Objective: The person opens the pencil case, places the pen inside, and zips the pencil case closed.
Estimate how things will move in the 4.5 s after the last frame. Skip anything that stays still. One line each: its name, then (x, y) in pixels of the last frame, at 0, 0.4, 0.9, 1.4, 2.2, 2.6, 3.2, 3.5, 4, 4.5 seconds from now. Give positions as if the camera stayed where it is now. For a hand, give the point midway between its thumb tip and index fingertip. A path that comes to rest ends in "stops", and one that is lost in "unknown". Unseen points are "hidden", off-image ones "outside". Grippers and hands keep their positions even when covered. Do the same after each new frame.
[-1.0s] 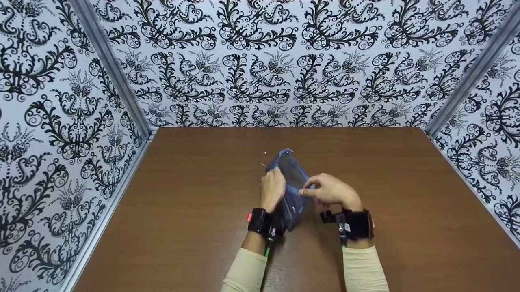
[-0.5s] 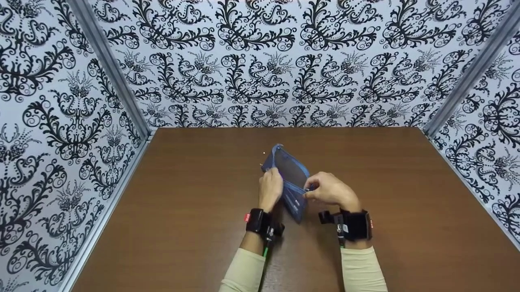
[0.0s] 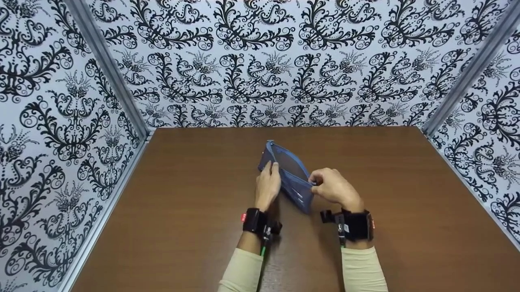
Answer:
blue mesh pencil case: (290, 177) (293, 178) (297, 181) (303, 187) (309, 184) (322, 186) (329, 187) (328, 187) stops
left hand: (274, 164) (270, 166) (265, 168) (272, 171) (284, 178) (293, 182) (296, 186) stops
right hand: (313, 191) (317, 184) (329, 190) (340, 191) (332, 177) (301, 178) (292, 186) (286, 184) (294, 178) (297, 178)

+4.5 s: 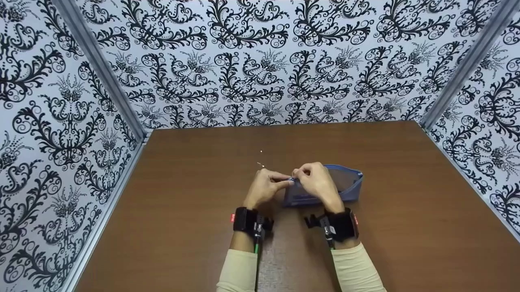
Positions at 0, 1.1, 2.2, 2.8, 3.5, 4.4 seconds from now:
blue mesh pencil case: (323, 186) (312, 188) (299, 186) (298, 185) stops
left hand: (295, 183) (281, 180) (267, 176) (266, 176) (264, 176) (263, 171)
right hand: (295, 176) (315, 175) (322, 176) (328, 175) (341, 176) (337, 168)

